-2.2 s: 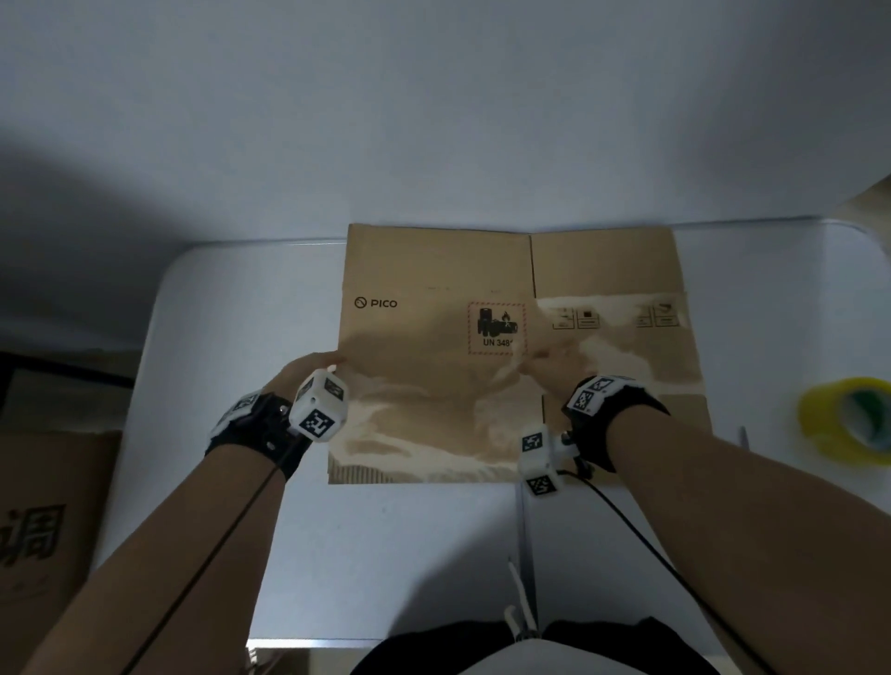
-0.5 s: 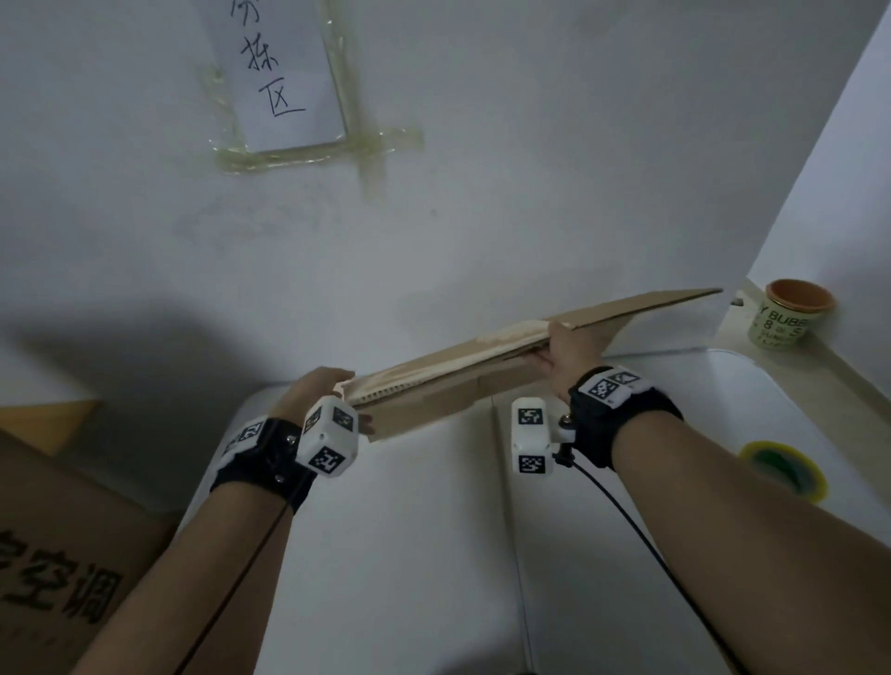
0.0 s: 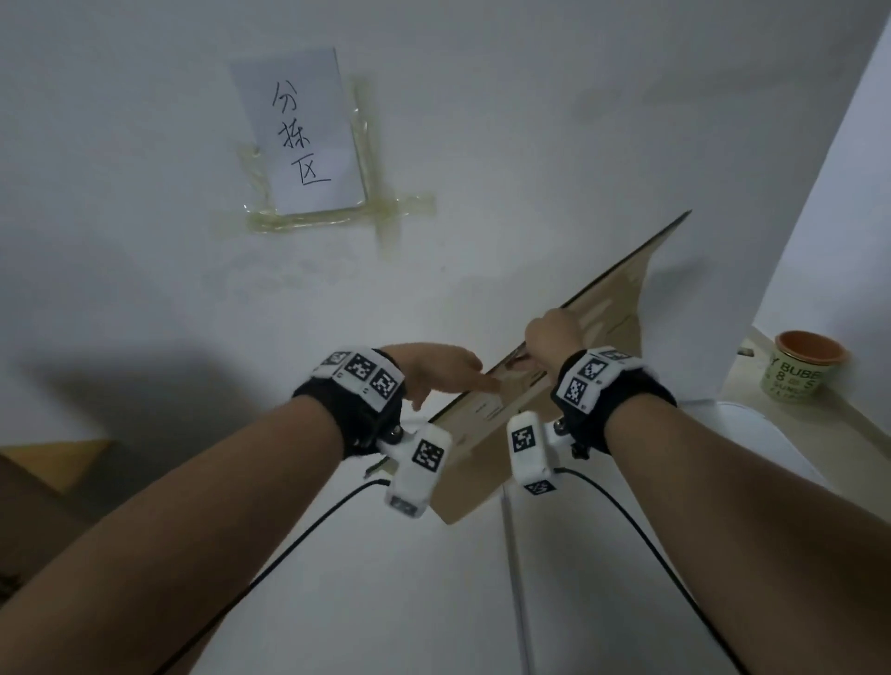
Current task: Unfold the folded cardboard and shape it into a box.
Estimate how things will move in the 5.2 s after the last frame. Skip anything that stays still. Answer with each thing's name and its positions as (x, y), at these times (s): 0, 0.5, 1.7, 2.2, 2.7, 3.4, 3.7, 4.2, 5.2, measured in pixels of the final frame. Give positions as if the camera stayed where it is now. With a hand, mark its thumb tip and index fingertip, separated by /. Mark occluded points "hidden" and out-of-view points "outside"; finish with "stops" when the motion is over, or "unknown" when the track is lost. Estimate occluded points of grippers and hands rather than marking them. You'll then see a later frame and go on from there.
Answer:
brown cardboard box: (540, 373) (535, 417) (483, 430) (472, 444) (509, 458) (483, 451) (490, 480) (504, 463) (523, 458)
left hand: (506, 385)/(478, 368) (500, 392)/(489, 406) (434, 346)/(429, 367) (339, 384)/(353, 418) (374, 456)/(376, 472) (371, 531)/(396, 539) unknown
right hand: (487, 329)/(527, 349) (558, 353)/(551, 358) (546, 396)/(562, 366) (571, 377)/(579, 381) (631, 366)/(653, 379) (537, 440)/(574, 428) (524, 448)/(567, 434) (543, 413)/(547, 401) (594, 451)/(597, 449)

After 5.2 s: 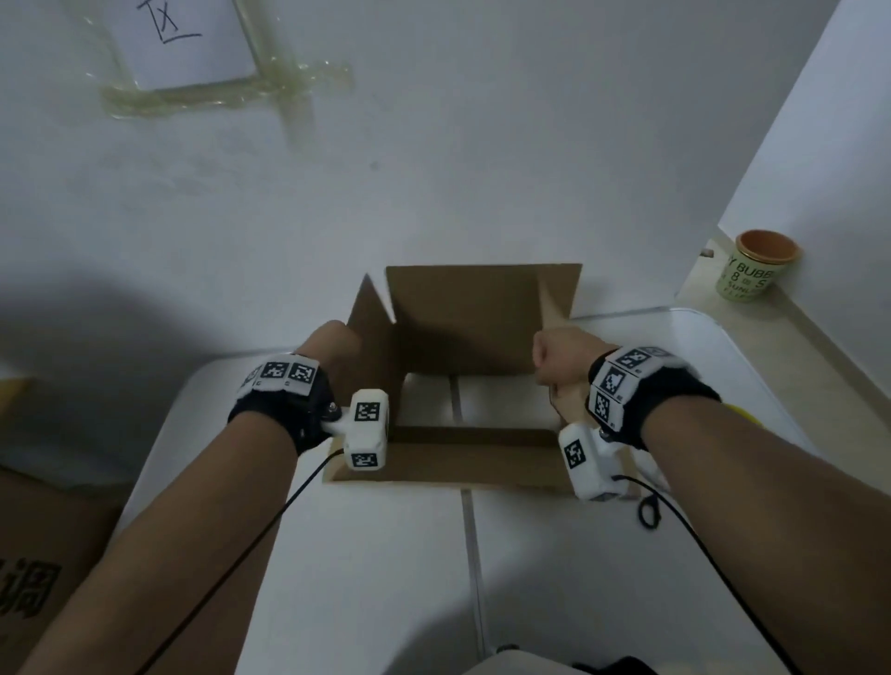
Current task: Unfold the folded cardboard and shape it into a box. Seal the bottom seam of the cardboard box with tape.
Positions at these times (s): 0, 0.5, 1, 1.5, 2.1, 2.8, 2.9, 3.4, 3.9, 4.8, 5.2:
brown cardboard box: (466, 383) (457, 393) (470, 409) (467, 396) (473, 390) (477, 397) (476, 395) (480, 400) (474, 399) stops
yellow tape roll: (745, 418) (745, 418) (745, 418) (745, 418) (745, 418) (745, 418) (745, 418) (745, 418) (745, 418) (745, 418) (726, 428)
left hand: (348, 344)/(347, 345) (349, 369)/(352, 377) (351, 361)/(354, 366) (386, 364)/(387, 366) (429, 388)/(428, 388) (425, 387)/(424, 389) (427, 386)/(427, 388) (436, 433)/(446, 434) (429, 395)/(435, 366) (508, 369)/(516, 354) (502, 370)/(513, 352)
right hand: (539, 373)/(543, 370) (514, 362)/(518, 365) (497, 335)/(508, 351) (493, 294)/(513, 296) (494, 304)/(520, 295) (512, 337)/(521, 342) (505, 322)/(520, 336) (518, 307)/(524, 335) (534, 349)/(536, 340) (552, 361)/(557, 339) (679, 431)/(704, 419)

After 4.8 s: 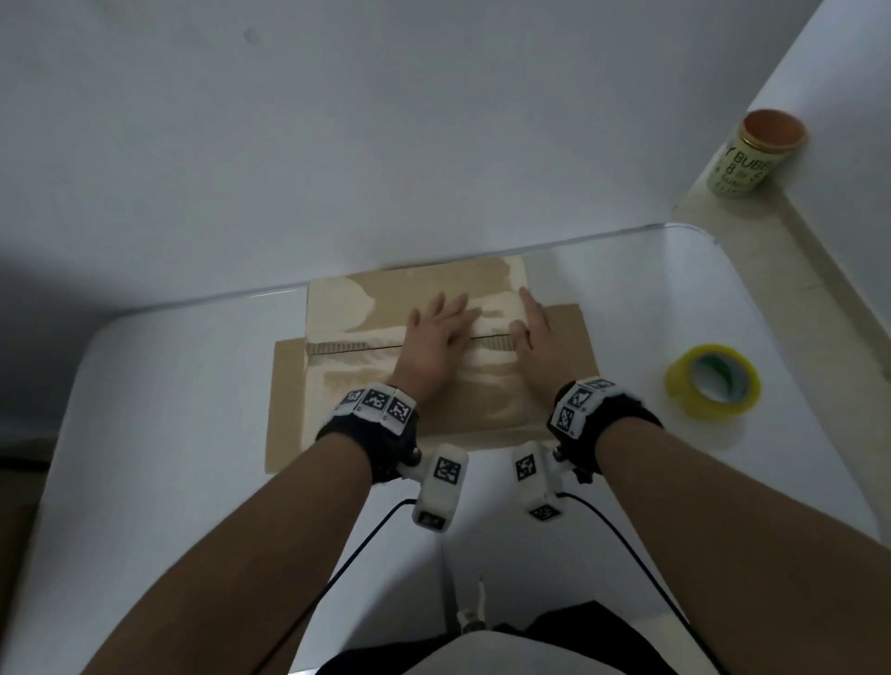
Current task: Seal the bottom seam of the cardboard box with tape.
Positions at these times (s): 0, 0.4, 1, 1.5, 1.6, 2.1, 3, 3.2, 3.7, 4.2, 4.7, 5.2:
yellow tape roll: (713, 381) (721, 377) (690, 348) (529, 261) (483, 288) (407, 319) (389, 322) (374, 329) (366, 330) (365, 345) (350, 343) (308, 354)
left hand: (468, 330)/(479, 308) (462, 331)/(475, 306) (462, 331)/(474, 305) (446, 340)/(464, 304) (431, 344)/(441, 303) (348, 287)/(358, 283) (367, 298)/(370, 310) (354, 322)/(360, 325) (344, 330)/(361, 331) (341, 337)/(360, 342) (338, 340)/(355, 345) (265, 349)/(264, 353)
right hand: (522, 318)/(529, 287) (665, 385)/(692, 368) (671, 362)/(674, 347) (535, 246)/(521, 236) (493, 268)/(479, 256) (421, 291)/(419, 298) (384, 303)/(388, 297) (361, 316)/(387, 322) (337, 292)/(390, 311) (350, 293)/(376, 315) (352, 293)/(370, 312) (303, 310)/(339, 315)

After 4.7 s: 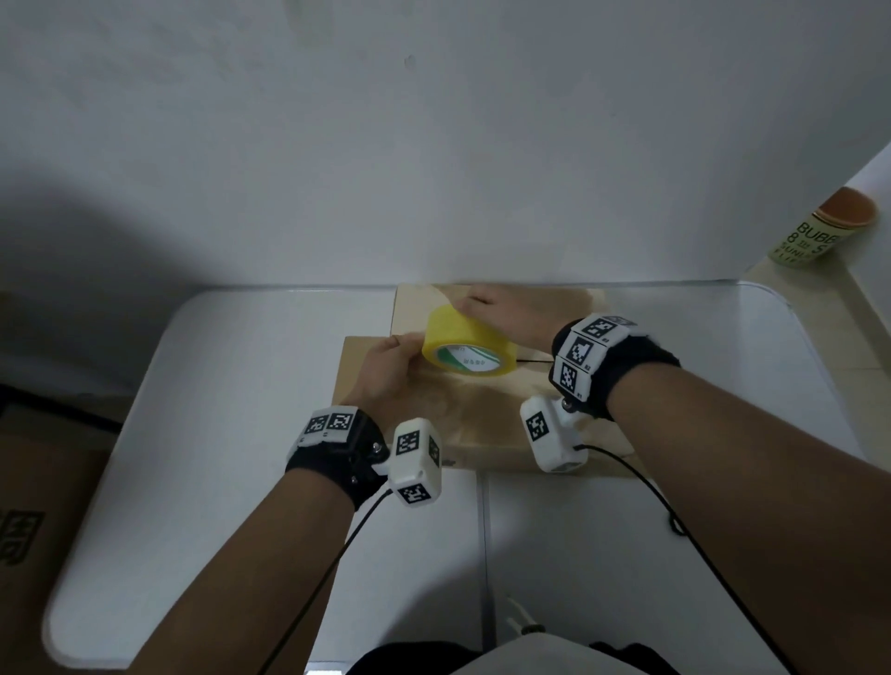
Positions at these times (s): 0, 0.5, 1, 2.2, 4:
yellow tape roll: (468, 344) (445, 346) (429, 344) (409, 346) (493, 344)
left hand: (430, 341)/(444, 349) (357, 340)/(358, 342) (358, 350)/(355, 359) (381, 375)/(390, 371) (420, 387)/(389, 352)
right hand: (458, 299)/(466, 319) (412, 307)/(438, 318) (403, 299)/(424, 322) (362, 312)/(406, 312) (451, 312)/(491, 325)

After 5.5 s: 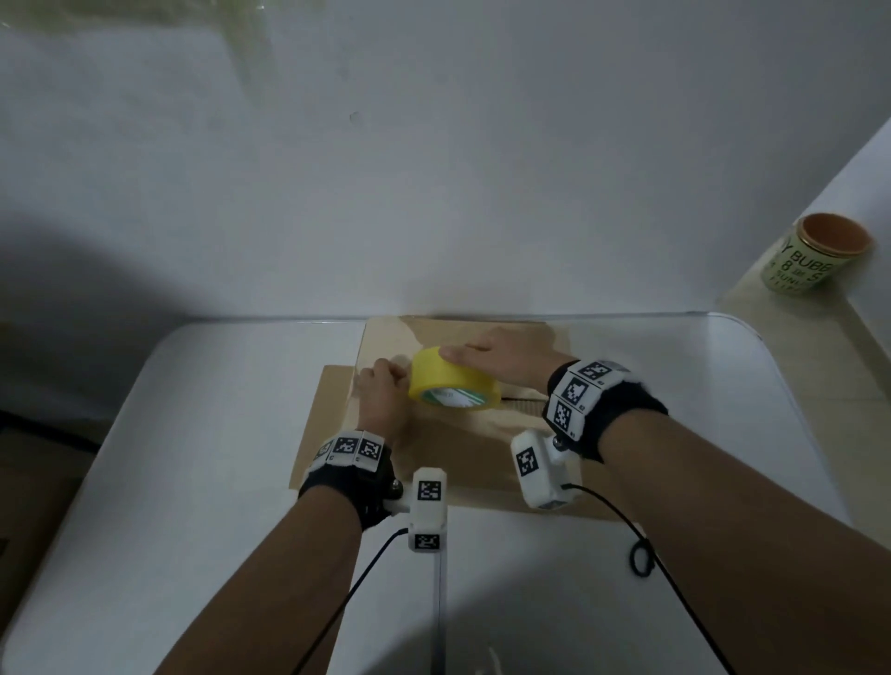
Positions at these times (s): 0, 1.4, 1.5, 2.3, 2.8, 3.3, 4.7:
yellow tape roll: (454, 379) (546, 400) (554, 402) (560, 397) (561, 394) (552, 389) (644, 420)
left hand: (399, 380)/(393, 376) (424, 388)/(425, 377) (405, 391)/(407, 374) (403, 393)/(396, 364) (415, 388)/(393, 361) (453, 381)/(437, 351) (454, 379)/(435, 352)
right hand: (442, 347)/(460, 365) (502, 365)/(518, 366) (504, 353)/(540, 373) (515, 363)/(542, 378) (528, 355)/(563, 385) (524, 374)/(552, 389) (608, 400)/(642, 420)

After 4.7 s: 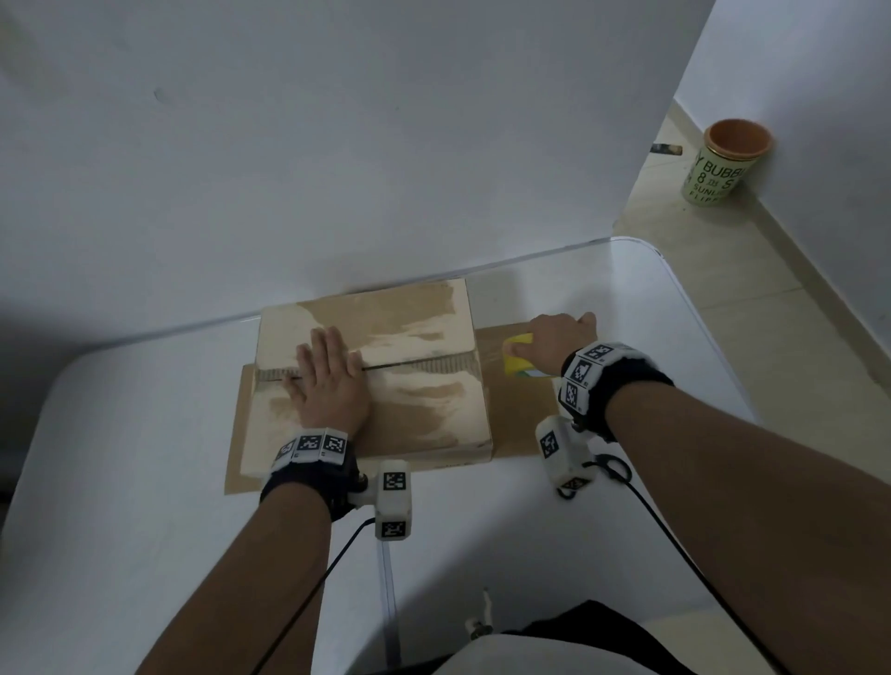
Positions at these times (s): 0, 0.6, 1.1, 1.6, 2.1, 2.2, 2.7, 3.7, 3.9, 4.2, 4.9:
brown cardboard box: (369, 376) (369, 376) (369, 376) (369, 376) (369, 376) (369, 376) (369, 376) (369, 376) (369, 376) (369, 376) (347, 390)
yellow tape roll: (530, 356) (503, 364) (511, 369) (465, 388) (479, 389) stops
black-handled scissors: (590, 470) (590, 470) (590, 470) (590, 470) (590, 470) (590, 470) (590, 470) (584, 465) (579, 467) (543, 391) (540, 364)
left hand: (352, 354)/(331, 331) (412, 343)/(405, 309) (477, 344)/(477, 309) (427, 364)/(431, 331) (429, 365)/(432, 334) (429, 363)/(431, 333) (429, 366)/(435, 335) (433, 367)/(442, 343) (435, 368)/(443, 344) (431, 359)/(434, 349) (440, 371)/(449, 364)
right hand: (507, 343)/(542, 356) (486, 354)/(514, 363) (517, 350)/(517, 347) (459, 375)/(485, 366) (463, 377)/(511, 350) (464, 378)/(512, 354) (591, 437)/(601, 434) (588, 466)/(612, 468) (584, 465)/(609, 470) (536, 406)/(552, 386) (523, 362)/(522, 367)

